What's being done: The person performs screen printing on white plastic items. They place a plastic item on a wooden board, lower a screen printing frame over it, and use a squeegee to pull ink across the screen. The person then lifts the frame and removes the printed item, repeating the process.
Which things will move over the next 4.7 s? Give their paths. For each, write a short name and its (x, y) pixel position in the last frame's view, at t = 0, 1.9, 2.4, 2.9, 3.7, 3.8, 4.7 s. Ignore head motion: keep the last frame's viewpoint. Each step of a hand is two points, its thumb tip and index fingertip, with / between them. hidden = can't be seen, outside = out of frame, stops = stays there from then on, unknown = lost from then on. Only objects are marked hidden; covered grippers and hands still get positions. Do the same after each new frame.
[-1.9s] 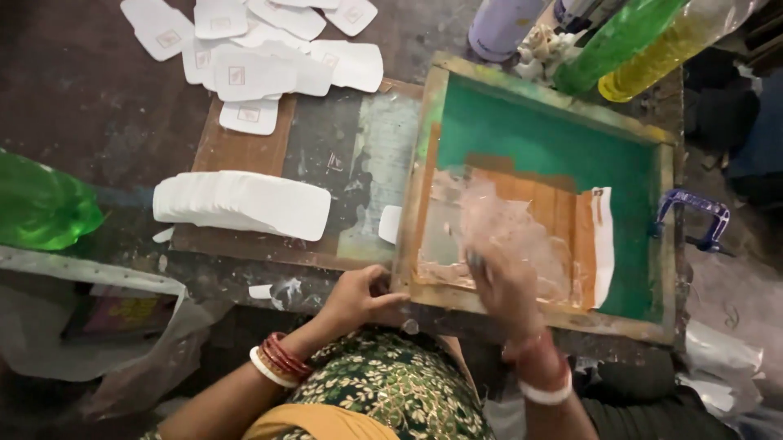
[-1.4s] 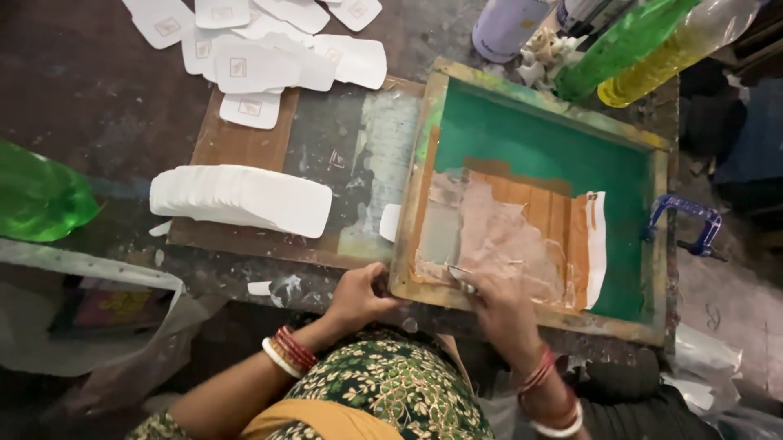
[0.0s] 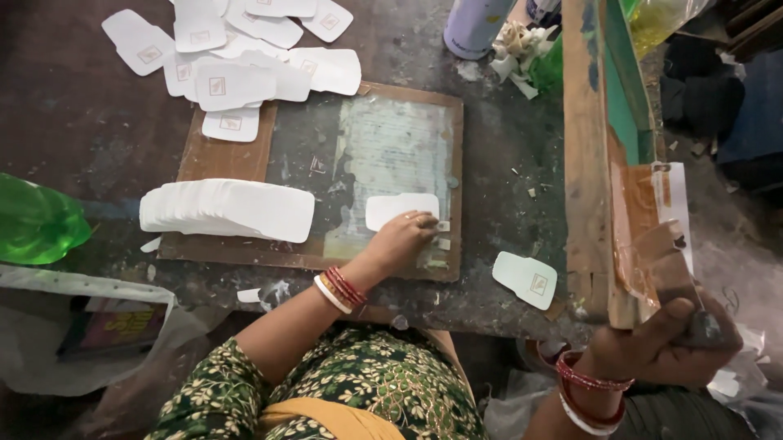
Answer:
wooden screen printing frame with green mesh: (612, 165) hidden hidden (611, 161) (517, 187) (510, 194) (511, 204)
small squeegee: (675, 271) hidden hidden (647, 282) (452, 257) (463, 265) (416, 251)
white plastic piece: (401, 210) (422, 234) (200, 10) (200, 10) (200, 10) (200, 10) hidden
white plastic piece: hidden hidden (287, 217) (401, 206) (371, 229) stops
left hand: (426, 243)/(434, 234) (400, 209)/(397, 204) (313, 251)/(309, 227) (421, 241)/(432, 226) (397, 295)/(394, 289) (396, 299)/(379, 290) (391, 307)/(364, 294)

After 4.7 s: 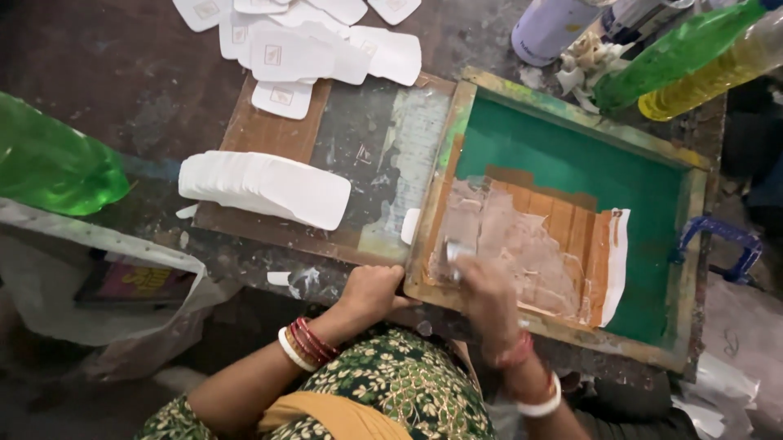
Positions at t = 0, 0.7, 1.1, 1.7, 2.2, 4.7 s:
wooden screen printing frame with green mesh: (560, 220) (663, 181) (670, 188) (683, 201) (677, 198) (682, 242)
small squeegee: (455, 254) (683, 318) (691, 322) (706, 330) (700, 317) hidden
white plastic piece: (410, 225) (441, 236) outside outside hidden hidden
white plastic piece: hidden (313, 203) (313, 203) (437, 207) (439, 226) hidden
white plastic piece: hidden hidden hidden (299, 194) (299, 194) (351, 221)
left hand: (418, 304)/(392, 287) (422, 222)/(420, 207) (329, 157)/(324, 123) (447, 247)/(462, 234) (449, 266)/(465, 260) (366, 254)/(365, 250)
right hand: (462, 276)/(453, 261) (675, 376)/(699, 369) unknown

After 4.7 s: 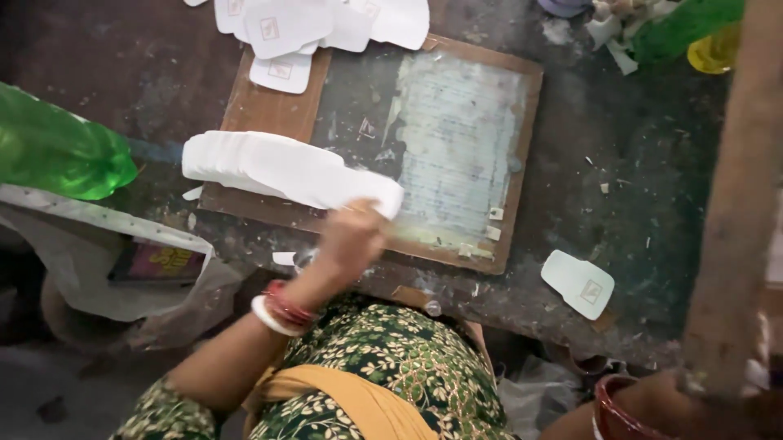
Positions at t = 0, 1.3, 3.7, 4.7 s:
wooden screen printing frame with green mesh: (740, 202) (592, 178) (731, 144) (745, 153)
small squeegee: hidden (484, 183) (736, 292) outside
fanned stack of white plastic pieces: (263, 165) (263, 165) (311, 156) (306, 148)
white plastic piece: (361, 192) (422, 194) hidden hidden
white plastic piece: hidden (309, 167) (404, 178) (453, 184)
left hand: (379, 226)/(377, 222) (429, 273)/(405, 258) (404, 187)/(390, 149) (469, 229)/(487, 212)
right hand: (727, 364)/outside (489, 204)/(483, 185) (716, 342)/(752, 337) (782, 354)/outside

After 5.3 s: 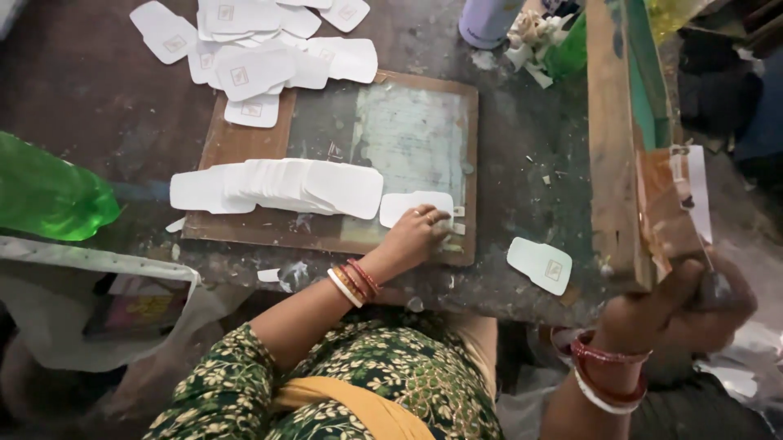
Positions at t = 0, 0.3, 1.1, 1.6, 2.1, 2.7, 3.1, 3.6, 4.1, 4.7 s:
wooden screen printing frame with green mesh: (636, 141) (628, 142) (522, 186) (505, 168) (501, 164) (517, 164) (555, 115) (595, 137) (606, 152) (606, 152)
small squeegee: (683, 244) (660, 236) (493, 210) (451, 200) (426, 179) (435, 237) (533, 217) (632, 251) (657, 272) (657, 262)
white plastic piece: (416, 209) (418, 211) (376, 207) (376, 207) (376, 207) (376, 207) (408, 202) (298, 40) stops
white plastic piece: (345, 191) (345, 191) (345, 191) (345, 191) (345, 191) (345, 191) (345, 191) (334, 191) (382, 201) (397, 207)
left hand: (444, 243)/(450, 233) (444, 252)/(452, 247) (404, 275)/(379, 259) (398, 273)/(373, 261) (391, 272)/(365, 261) (397, 271)/(376, 262) (393, 197)/(388, 174) (358, 206)/(358, 183) (404, 236)/(415, 219) (421, 244)/(432, 236)
right hand: (688, 275)/(705, 267) (668, 263)/(680, 257) (482, 211)/(488, 202) (454, 201)/(452, 190) (425, 186)/(433, 183) (441, 258)/(438, 242) (544, 242)/(555, 236) (623, 288)/(617, 279) (674, 323)/(696, 315) (622, 360)/(631, 346)

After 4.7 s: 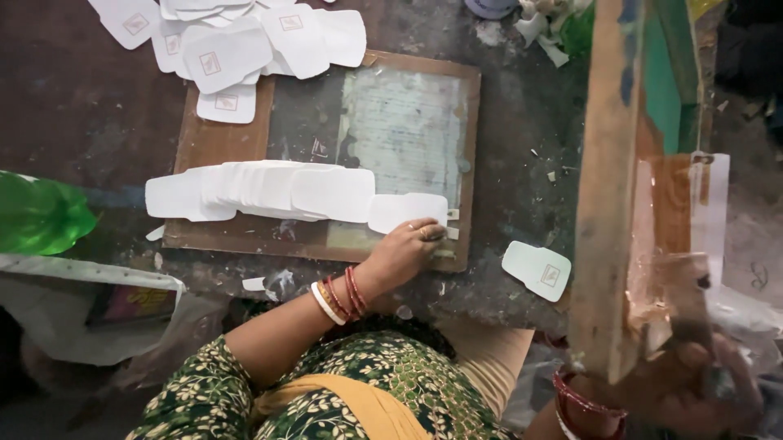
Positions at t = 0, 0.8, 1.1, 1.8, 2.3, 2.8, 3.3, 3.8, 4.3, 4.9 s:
wooden screen printing frame with green mesh: (642, 171) (540, 178) (534, 172) (659, 167) (648, 166) (656, 164) (553, 156) (540, 179) (602, 151) (638, 171)
small squeegee: (688, 299) (431, 210) (443, 263) (704, 304) (681, 296) (694, 304) (500, 283) (433, 237) (584, 281) (692, 300)
white plastic piece: (407, 213) (379, 212) (379, 212) (311, 96) (244, 46) stops
white plastic piece: (334, 193) (334, 193) (334, 193) (334, 193) (367, 215) (413, 208) (388, 215) (388, 215) (405, 232) (163, 38)
left hand: (432, 252)/(443, 243) (399, 291)/(374, 276) (409, 302)/(392, 282) (319, 129)/(320, 138) (393, 249)/(391, 242) (432, 248)/(446, 235) (403, 260)/(418, 261) (402, 289)/(377, 273) (411, 233)/(409, 212) (349, 211)/(343, 192)
right hand: (638, 401)/(648, 387) (433, 229)/(423, 215) (449, 284)/(445, 269) (683, 352)/(711, 357) (688, 334)/(709, 334) (704, 355)/(722, 348) (502, 287)/(508, 274) (435, 258)/(426, 241) (583, 311)/(593, 298) (693, 338)/(704, 330)

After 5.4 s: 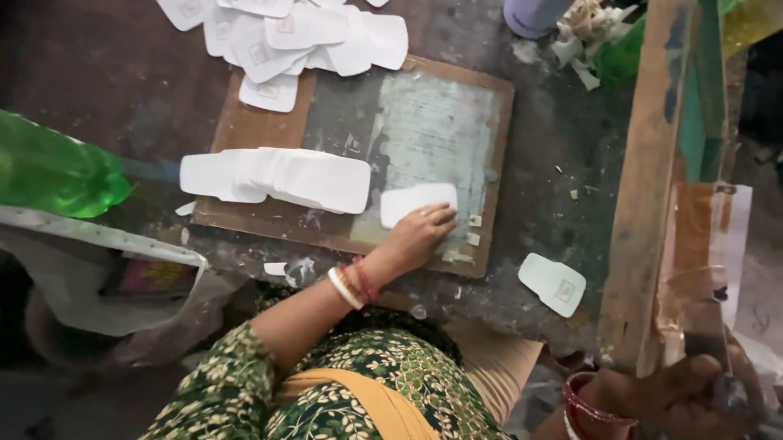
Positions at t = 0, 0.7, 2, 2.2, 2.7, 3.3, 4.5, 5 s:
wooden screen printing frame with green mesh: (673, 189) (633, 170) (636, 172) (649, 176) (661, 183) (668, 191) (684, 191) (637, 171)
small squeegee: (703, 318) (582, 281) (613, 293) (633, 307) (677, 319) (683, 320) (694, 318) (588, 293)
white plastic piece: (418, 204) (442, 212) (453, 223) (410, 90) outside hidden hidden hidden
white plastic piece: hidden hidden (344, 187) (344, 187) (337, 194) (330, 191) (438, 207) (438, 216)
left hand: (439, 236)/(454, 222) (459, 313)/(468, 304) (432, 205)/(432, 196) (376, 117)/(361, 102) (373, 223)/(371, 208) (398, 228)/(408, 211) (452, 258)/(466, 237) (457, 291)/(466, 283)
right hand: (704, 365)/(732, 354) (597, 297)/(606, 285) (621, 321)/(636, 321) (641, 337)/(655, 336) (675, 365)/(689, 358) (688, 370)/(709, 362) (706, 364)/(728, 362) (608, 313)/(628, 308)

